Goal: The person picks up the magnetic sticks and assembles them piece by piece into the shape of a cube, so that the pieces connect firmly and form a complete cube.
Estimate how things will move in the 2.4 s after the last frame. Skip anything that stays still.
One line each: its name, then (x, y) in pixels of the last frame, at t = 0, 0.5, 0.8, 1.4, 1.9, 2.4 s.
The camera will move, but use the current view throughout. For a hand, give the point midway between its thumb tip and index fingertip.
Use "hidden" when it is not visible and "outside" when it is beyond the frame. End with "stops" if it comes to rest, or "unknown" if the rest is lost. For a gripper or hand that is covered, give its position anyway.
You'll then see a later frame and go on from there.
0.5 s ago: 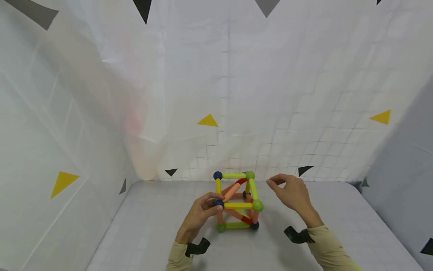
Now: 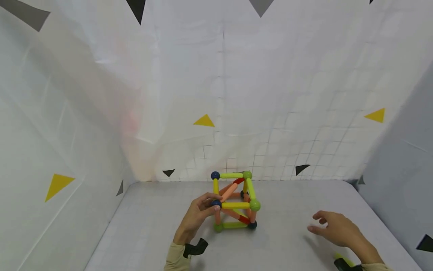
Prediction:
short lime-green magnetic stick: (345, 260) (343, 259) (337, 250) (298, 200) (279, 179) (255, 174)
right hand: (315, 226) (342, 261) (334, 249) (302, 199) (281, 180) (260, 175)

